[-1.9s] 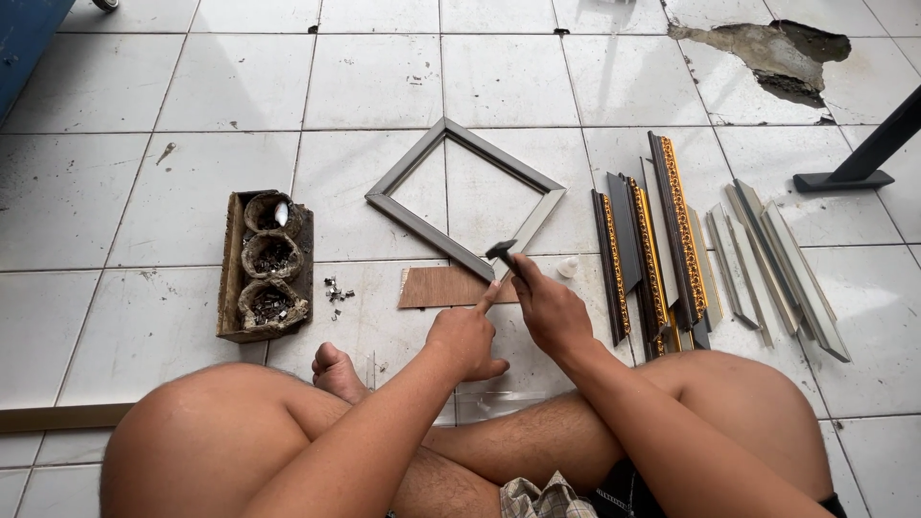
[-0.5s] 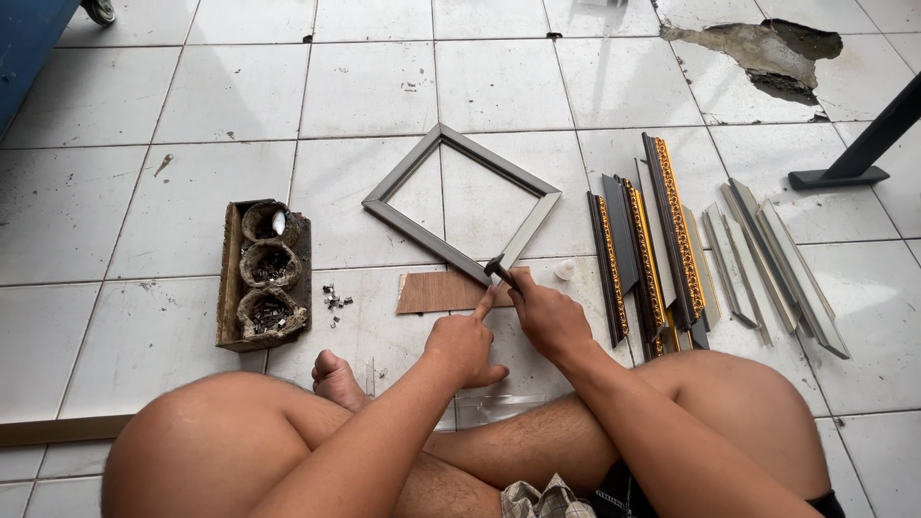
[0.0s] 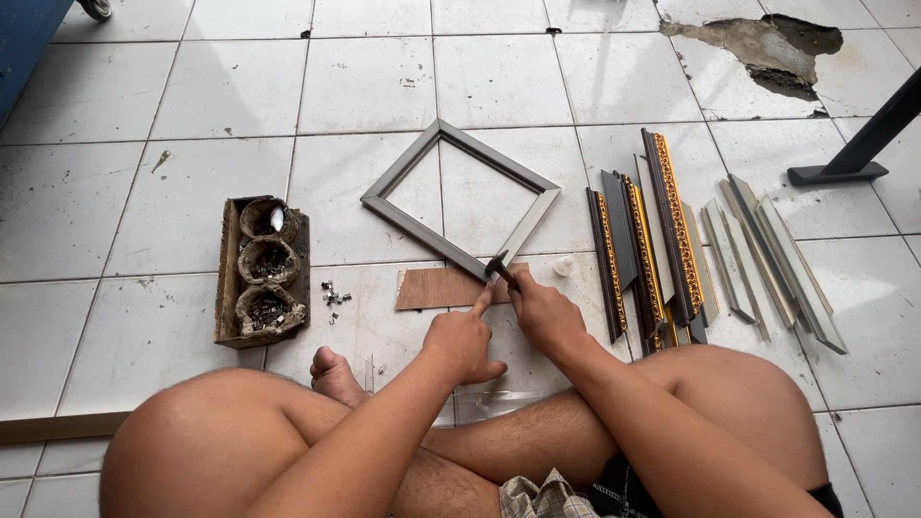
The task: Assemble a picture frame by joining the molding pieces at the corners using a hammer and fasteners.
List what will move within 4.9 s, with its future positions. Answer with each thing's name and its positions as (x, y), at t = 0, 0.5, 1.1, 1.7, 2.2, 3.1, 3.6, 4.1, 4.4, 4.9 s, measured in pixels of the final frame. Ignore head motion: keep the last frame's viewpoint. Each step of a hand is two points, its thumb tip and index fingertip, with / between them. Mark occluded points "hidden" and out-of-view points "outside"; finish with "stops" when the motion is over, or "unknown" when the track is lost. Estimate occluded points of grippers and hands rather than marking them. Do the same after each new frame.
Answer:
small hammer with wooden handle: (508, 278) (521, 281) (468, 328) (507, 329) stops
left hand: (500, 369)/(477, 343) (480, 310)/(476, 306) (245, 215)/(257, 214) (220, 162)/(230, 162) (271, 152)/(280, 156) (424, 206)/(413, 194) (472, 269)/(471, 260) (467, 288)/(475, 284) (469, 299)/(473, 293) (468, 307)/(471, 295)
right hand: (514, 292)/(515, 289) (523, 292)/(524, 283) (486, 321)/(468, 303) (381, 307)/(371, 298) (357, 306)/(351, 299) (510, 272)/(516, 267) (492, 262)/(495, 258) (500, 282)/(489, 272) (501, 280)/(487, 271) (500, 281)/(491, 255)

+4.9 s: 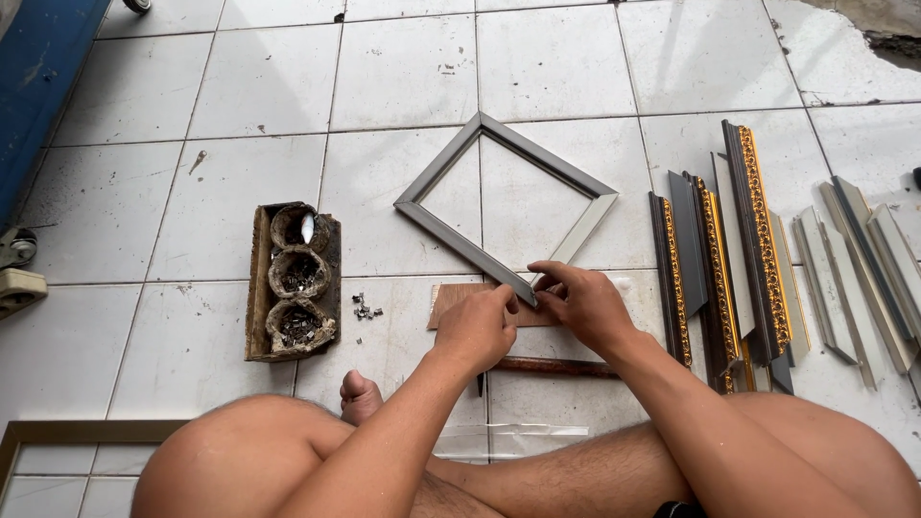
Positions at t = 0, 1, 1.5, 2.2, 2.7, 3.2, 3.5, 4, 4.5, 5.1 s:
small hammer with wooden handle: (553, 367) (553, 367) (553, 367) (523, 359) (555, 327) (572, 307) (582, 276) (566, 272) stops
left hand: (507, 327)/(510, 313) (505, 326)/(508, 312) (501, 324)/(506, 305) (487, 309)/(491, 306) (478, 313)/(483, 302) (507, 306)/(517, 299) (516, 318)/(528, 328) (523, 309)/(537, 287) (529, 321)/(539, 287) (522, 318)/(531, 302)
right hand: (542, 297)/(533, 268) (542, 297)/(532, 265) (542, 296)/(533, 266) (523, 367)/(515, 338) (559, 333)/(565, 315) (575, 309)/(566, 308) (584, 282)/(576, 266) (573, 280)/(571, 265) (571, 283)/(568, 270) (566, 283)/(567, 273)

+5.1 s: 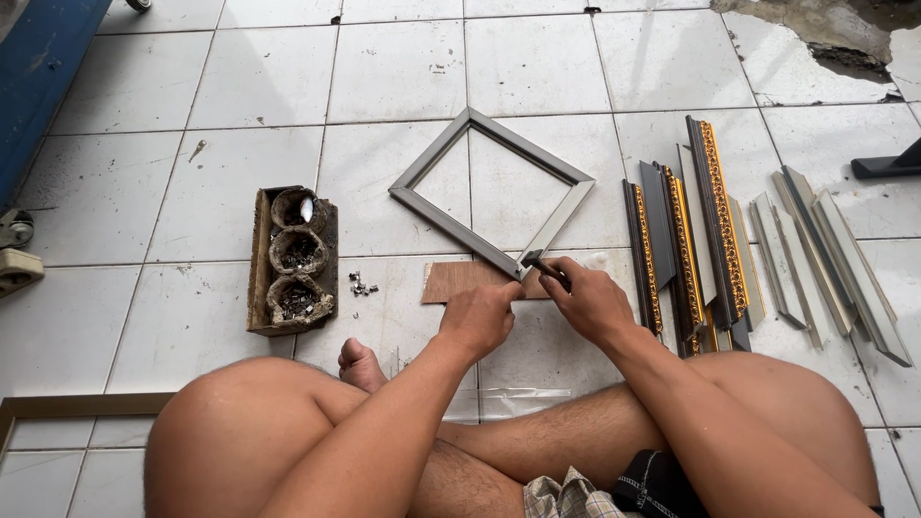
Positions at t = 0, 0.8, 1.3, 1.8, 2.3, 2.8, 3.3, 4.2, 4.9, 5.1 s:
small hammer with wooden handle: (545, 269) (545, 269) (547, 267) (540, 261) (533, 264) (545, 247) (553, 243) (538, 266) (533, 269) (539, 254)
left hand: (507, 313)/(515, 297) (509, 318)/(521, 279) (508, 321)/(520, 282) (512, 322)/(517, 289) (512, 326)/(520, 290) stops
right hand: (548, 278)/(549, 269) (545, 279)/(545, 267) (550, 277)/(547, 263) (548, 272)/(544, 256) (543, 275)/(538, 268) (549, 260)/(551, 256) (554, 252)/(555, 251) (548, 284)/(542, 269) (544, 282)/(539, 270) (549, 270)/(542, 250)

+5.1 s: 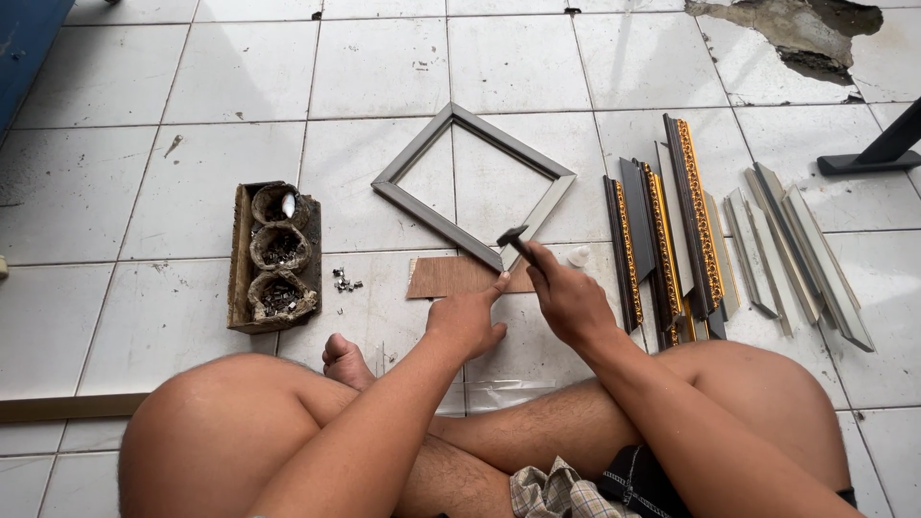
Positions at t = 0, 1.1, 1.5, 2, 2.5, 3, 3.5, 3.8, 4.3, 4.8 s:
small hammer with wooden handle: (524, 252) (528, 252) (537, 269) (499, 328) (530, 319) stops
grey picture frame: (473, 186) (473, 186) (473, 186) (473, 186) (472, 185) (463, 174) (496, 167) (501, 145) (484, 182) (486, 183)
left hand: (503, 326)/(503, 284) (503, 325)/(503, 284) (478, 283)/(481, 268) (472, 274)/(467, 274) (474, 267)/(465, 270) (417, 220)/(437, 233) (404, 208)/(424, 228) (386, 248)/(440, 250) (472, 246)/(472, 247) (462, 242)/(450, 237)
right hand: (533, 268)/(527, 248) (536, 269)/(533, 255) (541, 285)/(545, 284) (503, 326)/(502, 311) (499, 282)/(480, 253) (516, 243)/(503, 242) (554, 237)/(548, 255) (548, 239)/(534, 253) (504, 249)/(482, 277) (496, 262)/(490, 285)

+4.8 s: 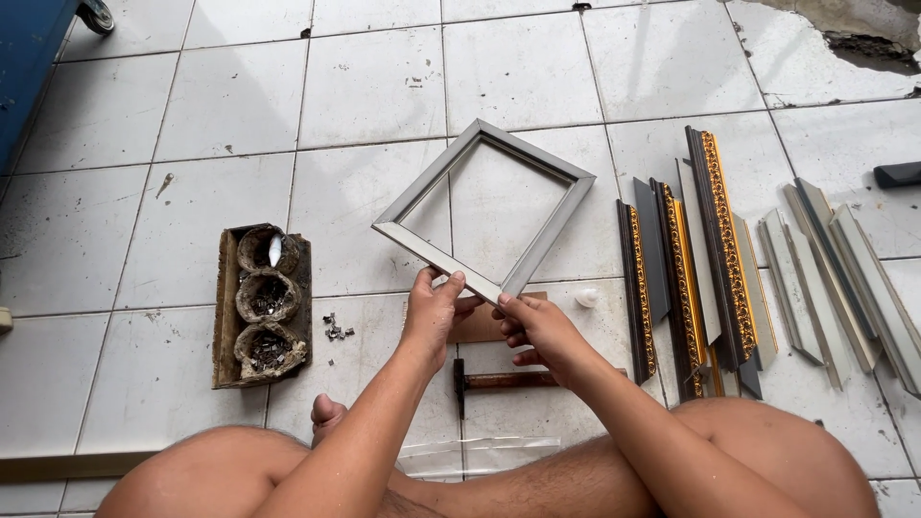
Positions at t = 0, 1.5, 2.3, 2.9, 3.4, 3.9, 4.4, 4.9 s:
grey picture frame: (486, 210) (507, 201) (500, 211) (498, 213) (502, 205) stops
thin plywood piece: (478, 322) (480, 321) (481, 316) (449, 337) stops
left hand: (462, 274)/(452, 265) (518, 347)/(494, 309) (490, 340)/(457, 292) (507, 353)/(500, 296) (507, 354)/(502, 296) (493, 319)/(491, 309) (436, 283)/(435, 285) (361, 238)/(352, 227)
right hand: (499, 297)/(494, 318) (521, 288)/(516, 308) (512, 304)/(507, 328) (522, 296)/(517, 302) (523, 291)/(514, 298) (526, 291)/(519, 296) (517, 310)/(510, 318) (422, 351)/(427, 344)

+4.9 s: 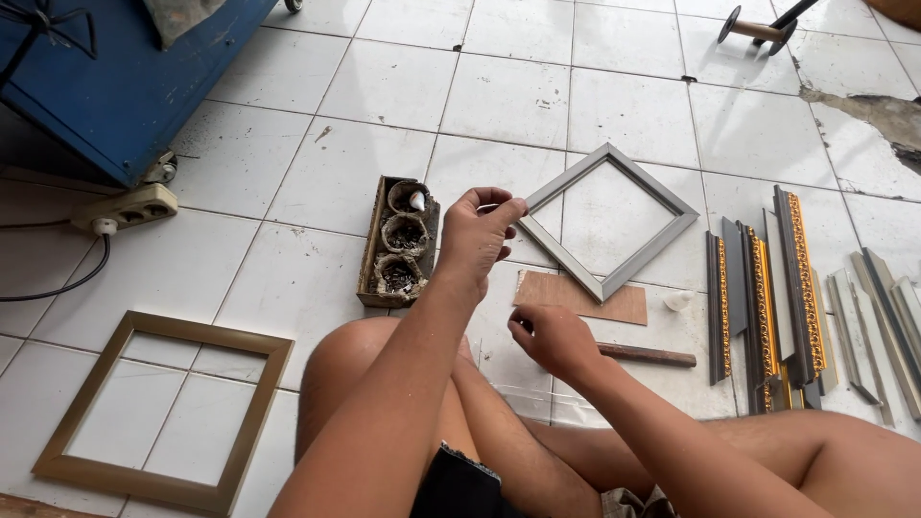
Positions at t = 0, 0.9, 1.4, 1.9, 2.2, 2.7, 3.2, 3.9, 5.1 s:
small hammer with wooden handle: (622, 353) (622, 353) (622, 353) (622, 353) (622, 353) (622, 353) (622, 353) (622, 353) (605, 342)
left hand: (524, 207)/(512, 200) (536, 213)/(528, 207) (603, 318)/(591, 307) (596, 340)/(589, 320) (599, 353)/(594, 334) (595, 363)/(590, 341) (596, 367)/(590, 343) (596, 368)/(590, 344) (531, 300)/(549, 297)
right hand: (514, 327)/(515, 324) (531, 298)/(535, 297) (643, 306)/(640, 299) (625, 287)/(622, 279) (610, 299)/(600, 288) (604, 303)/(597, 279) (605, 304)/(603, 276) (604, 300)/(603, 273) (575, 348)/(578, 333)

